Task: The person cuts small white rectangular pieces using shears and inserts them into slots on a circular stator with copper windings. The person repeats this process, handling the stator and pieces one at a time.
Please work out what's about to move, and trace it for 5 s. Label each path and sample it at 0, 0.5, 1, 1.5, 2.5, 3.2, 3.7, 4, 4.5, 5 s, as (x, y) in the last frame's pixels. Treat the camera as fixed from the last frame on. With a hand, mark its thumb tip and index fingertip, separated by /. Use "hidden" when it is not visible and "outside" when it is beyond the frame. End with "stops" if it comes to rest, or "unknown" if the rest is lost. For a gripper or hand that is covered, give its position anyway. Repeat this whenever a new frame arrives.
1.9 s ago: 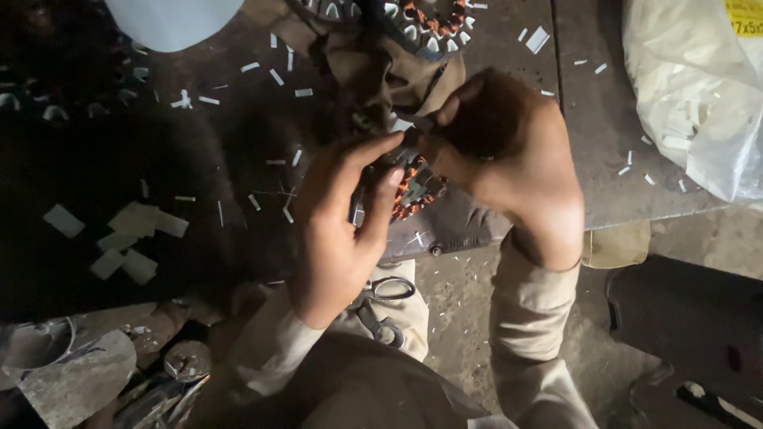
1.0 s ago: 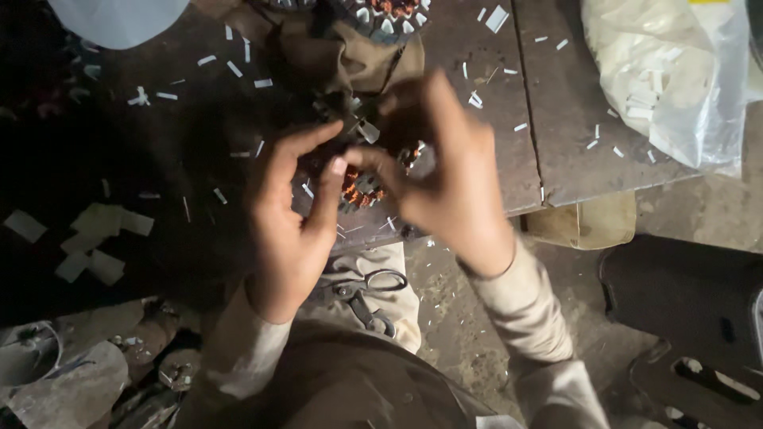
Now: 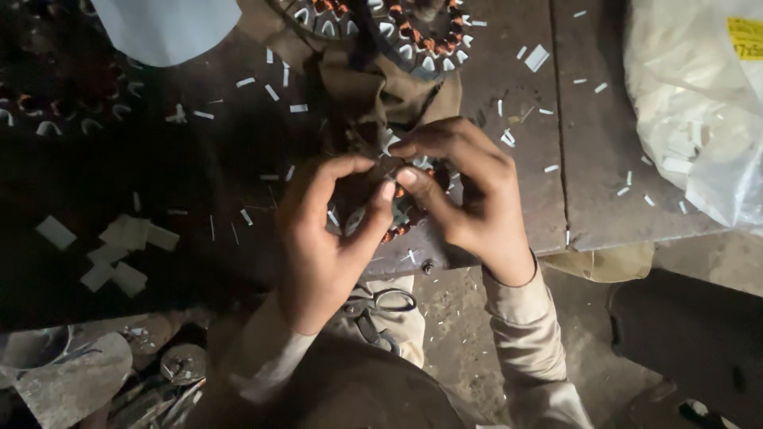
metal shears: (355, 306) (355, 306) (347, 314) (360, 347) (347, 348) (323, 310) (314, 314) (319, 310) (319, 305) (320, 317)
circular stator with copper windings: (403, 197) (411, 196) (390, 229) stops
small white rectangular piece: hidden hidden hidden hidden (35, 324) (263, 299) (279, 299) (279, 310) (266, 309) (244, 290)
left hand: (386, 186)/(369, 160) (394, 210)/(373, 157) (119, 291)/(89, 291) (137, 304)/(103, 286) (73, 317)/(44, 299) (269, 305)/(262, 294) (270, 305)/(261, 303) (272, 312)/(263, 312) (266, 316)/(257, 307) (262, 298)/(253, 283)
right hand: (404, 175)/(407, 151) (448, 302)/(446, 302) (385, 348)/(372, 306) (398, 381)/(371, 335) (369, 418)/(366, 364) (301, 346)/(329, 321) (294, 347)/(313, 315) (312, 340)/(322, 318) (309, 335)/(316, 327) (294, 356)/(308, 328)

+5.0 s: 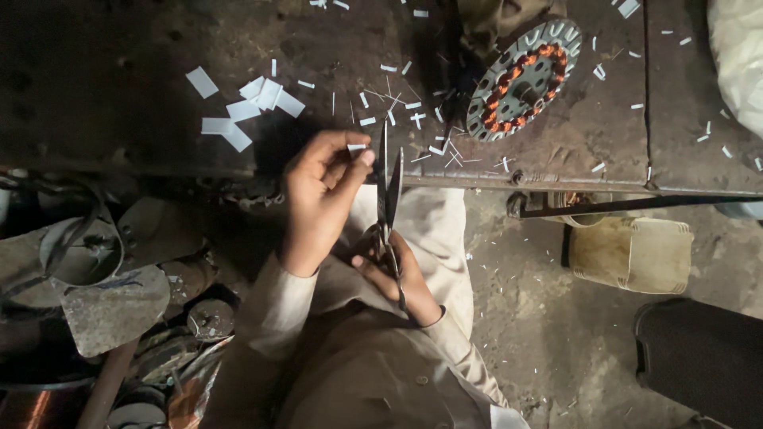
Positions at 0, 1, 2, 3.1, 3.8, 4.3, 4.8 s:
metal shears: (386, 226) (383, 230) (383, 230) (382, 239) (389, 260) stops
small white rectangular piece: (356, 147) (376, 143) (365, 137) (380, 141) (383, 163) (392, 178) (361, 168)
left hand: (371, 157)/(365, 142) (378, 151)/(376, 130) (365, 147)/(362, 113) (381, 145)/(378, 132) (375, 176)/(376, 161) (384, 187)/(379, 187) (356, 159)/(341, 160)
right hand: (354, 263)/(368, 242) (357, 274)/(368, 258) (355, 268)/(368, 257) (372, 276)/(368, 267) (424, 215)/(424, 209) (403, 182)/(405, 170) (366, 184)/(372, 164)

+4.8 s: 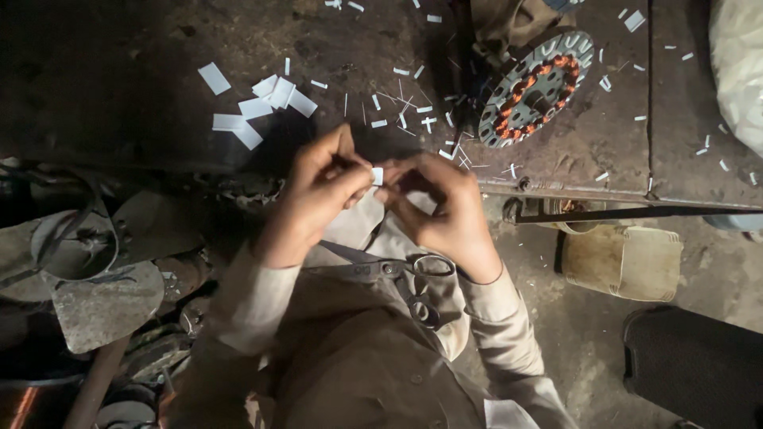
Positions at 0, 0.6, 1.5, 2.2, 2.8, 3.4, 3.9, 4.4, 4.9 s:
metal shears: (389, 268) (389, 268) (389, 268) (389, 268) (389, 268) (389, 268) (389, 268) (389, 268) (402, 276)
small white rectangular piece: (377, 176) (376, 150) (381, 137) (546, 81) (527, 79) (540, 73) (538, 64) hidden hidden
left hand: (371, 167)/(357, 167) (370, 159)/(369, 145) (373, 157)/(370, 145) (491, 118)/(493, 81) (500, 119)/(498, 85) (520, 116)/(501, 68) (532, 87)/(519, 69) (413, 126)/(403, 94) (261, 142)/(244, 122)
right hand: (382, 192)/(390, 172) (391, 161)/(390, 147) (391, 154)/(387, 143) (545, 90)/(559, 74) (549, 73)/(566, 60) (554, 80)/(586, 42) (542, 70)/(565, 54) (501, 248)/(507, 243) (427, 315)/(428, 262)

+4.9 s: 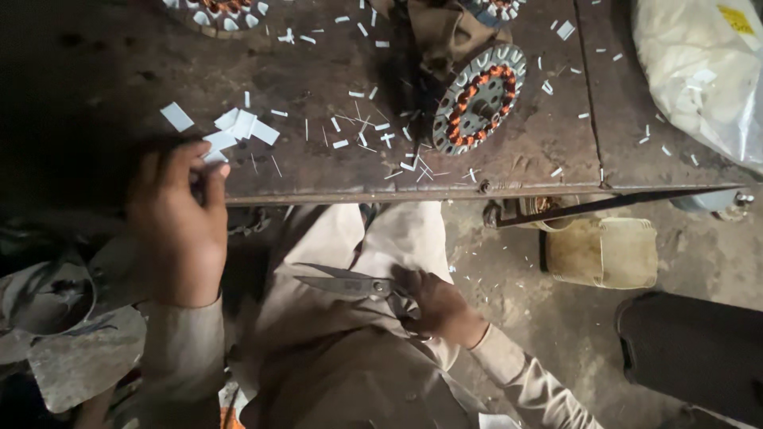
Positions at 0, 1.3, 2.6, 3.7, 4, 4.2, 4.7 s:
metal shears: (379, 287) (361, 254) (374, 311) (351, 300) stops
small white rectangular piece: (215, 157) (305, 178) (320, 200) (348, 189) (336, 181) (330, 176) (328, 173)
left hand: (223, 169)/(204, 151) (298, 191)/(296, 172) (313, 213)/(309, 193) (346, 189)/(327, 193) (328, 177)/(323, 171) (324, 181)/(320, 167) (322, 184)/(318, 170)
right hand: (408, 322)/(404, 271) (344, 307)/(353, 264) (405, 349)/(391, 296) (355, 192)/(358, 183) (348, 195)/(362, 184) (346, 181)/(343, 171) (339, 181)/(345, 171)

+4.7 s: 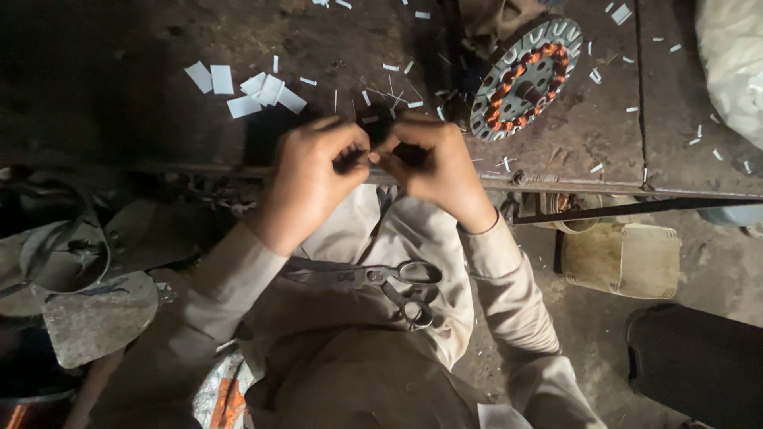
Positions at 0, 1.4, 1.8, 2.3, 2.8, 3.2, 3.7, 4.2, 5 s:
metal shears: (376, 274) (376, 274) (376, 274) (376, 274) (376, 274) (376, 274) (379, 280) (397, 289) (360, 236)
circular stator with copper windings: (526, 80) (543, 82) (536, 93) (517, 103) (526, 93) (526, 97) (495, 102) stops
small white rectangular piece: (370, 153) (511, 87) (517, 80) (522, 65) (528, 50) (510, 60) hidden hidden hidden
small white rectangular piece: hidden hidden hidden hidden hidden hidden (261, 97) (257, 100) (332, 170)
left hand: (364, 163)/(362, 148) (479, 138)/(475, 86) (487, 110)/(494, 72) (484, 100)/(484, 74) (503, 81)/(489, 64) (502, 69)/(500, 42) (283, 102)/(272, 86) (256, 108)/(258, 91) (333, 180)/(321, 166)
right hand: (378, 162)/(386, 152) (515, 101)/(532, 83) (532, 91)/(543, 73) (514, 84)/(515, 53) (520, 74)/(541, 42) (521, 60)/(541, 34) (432, 320)/(427, 288) (431, 317)/(421, 303) (338, 271)/(357, 266)

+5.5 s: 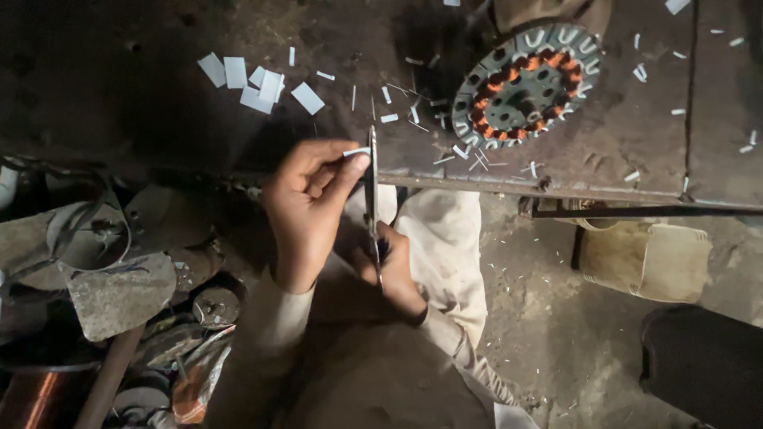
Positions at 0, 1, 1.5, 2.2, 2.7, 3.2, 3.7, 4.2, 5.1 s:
metal shears: (373, 220) (391, 265) stops
circular stator with copper windings: (526, 87) (526, 87) (526, 87) (526, 87) (526, 87) (526, 87) (526, 87) (546, 85) (529, 76)
small white rectangular piece: (356, 153) (424, 163) (385, 154) (381, 130) (382, 125) (378, 126) (378, 119) (517, 54) (511, 41)
left hand: (357, 162)/(349, 147) (414, 174)/(411, 170) (377, 154)/(358, 151) (374, 137)/(373, 120) (372, 133)/(374, 120) (368, 137)/(371, 119) (369, 131)/(369, 120) (463, 75)/(460, 39) (500, 63)/(489, 36)
right hand: (358, 249)/(370, 249) (432, 173)/(441, 157) (389, 160)/(398, 149) (390, 141)/(395, 125) (394, 136)/(393, 120) (393, 138)/(393, 123) (382, 133)/(390, 116) (518, 74)/(532, 60) (517, 47)/(543, 11)

